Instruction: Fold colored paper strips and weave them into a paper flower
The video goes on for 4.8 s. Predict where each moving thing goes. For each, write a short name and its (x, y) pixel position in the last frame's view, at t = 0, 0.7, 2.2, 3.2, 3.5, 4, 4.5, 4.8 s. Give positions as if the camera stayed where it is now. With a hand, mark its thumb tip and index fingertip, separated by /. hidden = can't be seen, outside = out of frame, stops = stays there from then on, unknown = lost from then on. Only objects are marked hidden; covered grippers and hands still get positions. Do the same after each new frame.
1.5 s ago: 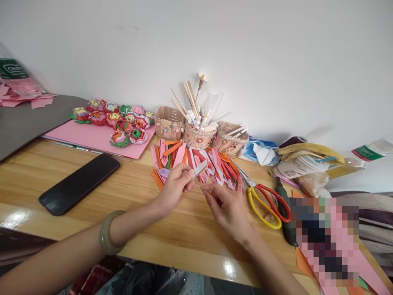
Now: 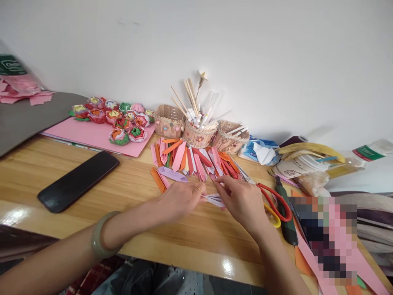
bundle of folded paper strips: (209, 198) (207, 181) (207, 195) (206, 195) (205, 183) (207, 174) (207, 182) (211, 208)
left hand: (204, 197)/(201, 195) (203, 182)/(201, 186) (209, 193)/(199, 195) (199, 193)/(200, 195) (196, 184)/(198, 186) (201, 175)/(199, 180) (206, 182)/(201, 185) (210, 204)/(202, 204)
right hand: (219, 182)/(217, 184) (210, 191)/(207, 193) (212, 192)/(204, 198) (210, 191)/(209, 193) (209, 190)/(209, 195) (208, 187)/(205, 191) (209, 189)/(205, 196) (210, 201)/(206, 209)

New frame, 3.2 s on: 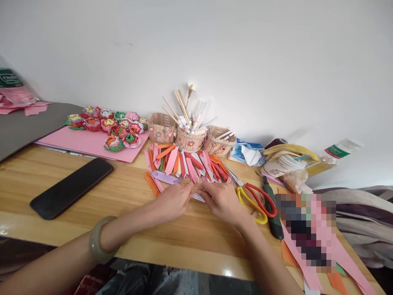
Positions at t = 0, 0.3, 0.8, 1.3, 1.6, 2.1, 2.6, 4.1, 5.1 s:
bundle of folded paper strips: (197, 196) (196, 184) (197, 175) (197, 182) (201, 206) (194, 185) (200, 175) (195, 180) (195, 180)
left hand: (191, 194)/(192, 196) (188, 185)/(191, 187) (191, 176)/(191, 181) (196, 182)/(191, 185) (199, 202)/(193, 203) (189, 189)/(192, 190) (196, 176)/(195, 182) (197, 176)/(195, 176) (196, 173)/(196, 175)
right hand: (201, 191)/(201, 194) (200, 190)/(200, 196) (199, 187)/(196, 191) (199, 189)/(196, 196) (200, 200)/(197, 208) (198, 189)/(197, 192) (200, 180)/(195, 184) (197, 183)/(195, 185) (196, 184)/(194, 185)

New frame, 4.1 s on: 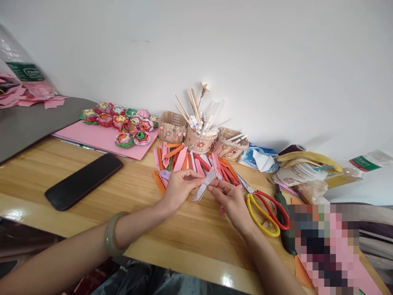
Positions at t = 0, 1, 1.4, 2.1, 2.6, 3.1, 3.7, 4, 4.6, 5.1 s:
bundle of folded paper strips: (204, 184) (205, 184) (209, 182) (205, 185) (202, 184) (204, 185) (203, 191) (201, 190) (199, 185) (200, 190)
left hand: (207, 179)/(204, 179) (206, 177)/(206, 178) (212, 188)/(214, 183) (205, 180)/(205, 180) (203, 175)/(201, 180) (204, 179)/(205, 178) (209, 191)/(207, 191) (209, 185)/(207, 182) (202, 187)/(203, 189) (205, 189)/(201, 194)
right hand: (206, 186)/(203, 188) (205, 187)/(203, 189) (212, 183)/(208, 187) (205, 188)/(202, 190) (206, 188)/(199, 186) (207, 190)/(199, 184) (204, 197)/(200, 196) (206, 193)/(205, 196) (208, 189)/(205, 191) (209, 194)/(207, 191)

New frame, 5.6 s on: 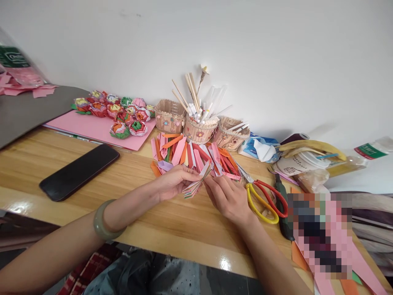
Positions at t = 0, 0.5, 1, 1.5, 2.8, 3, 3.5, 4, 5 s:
left hand: (206, 178)/(201, 183) (207, 181)/(207, 177) (205, 175)/(208, 182) (210, 175)/(209, 172) (205, 179)/(206, 176) (204, 174)/(206, 178) (209, 179)/(208, 175) (204, 176)/(207, 179) (203, 171)/(206, 172)
right hand: (208, 185)/(205, 180) (213, 179)/(210, 180) (211, 176)/(211, 184) (214, 179)/(211, 181) (209, 177)/(208, 182) (208, 177)/(208, 183) (210, 180)/(209, 183) (208, 176)/(209, 183) (210, 176)/(210, 181)

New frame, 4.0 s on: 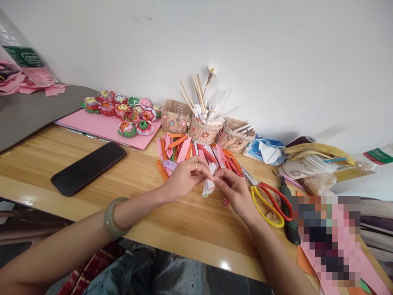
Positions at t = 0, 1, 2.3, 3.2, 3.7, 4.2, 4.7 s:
left hand: (209, 176)/(213, 179) (209, 171)/(212, 173) (215, 180)/(212, 168) (207, 160)/(210, 173) (216, 178)/(216, 170) (212, 179)/(215, 174) (211, 182)/(214, 174)
right hand: (213, 177)/(214, 183) (216, 177)/(216, 181) (218, 176)/(218, 181) (214, 179)/(213, 184) (219, 176)/(214, 174) (220, 180)/(214, 176) (218, 184)/(210, 181)

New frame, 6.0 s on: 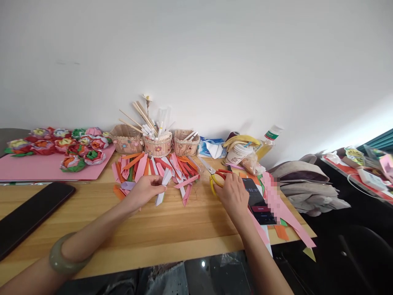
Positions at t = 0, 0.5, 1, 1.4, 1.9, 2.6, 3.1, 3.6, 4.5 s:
bundle of folded paper strips: (163, 187) (181, 176) (190, 163) (200, 167) (196, 165) (170, 165) (159, 168) (149, 164) (161, 169)
red and yellow handled scissors: (216, 176) (251, 176) (219, 207) (217, 197) (219, 183) (207, 178) stops
left hand: (169, 188)/(171, 185) (187, 177)/(188, 175) (196, 164)/(191, 160) (206, 170)/(200, 165) (200, 166)/(197, 160) (172, 166)/(173, 161) (160, 167)/(159, 162) (152, 162)/(156, 158) (161, 170)/(164, 165)
right hand: (218, 183)/(224, 178) (240, 178)/(236, 180) (213, 197)/(208, 213) (211, 185)/(205, 201) (215, 183)/(216, 190) (183, 169)/(174, 162) (165, 172)/(156, 162) (205, 140)/(200, 137) (163, 181)/(164, 154)

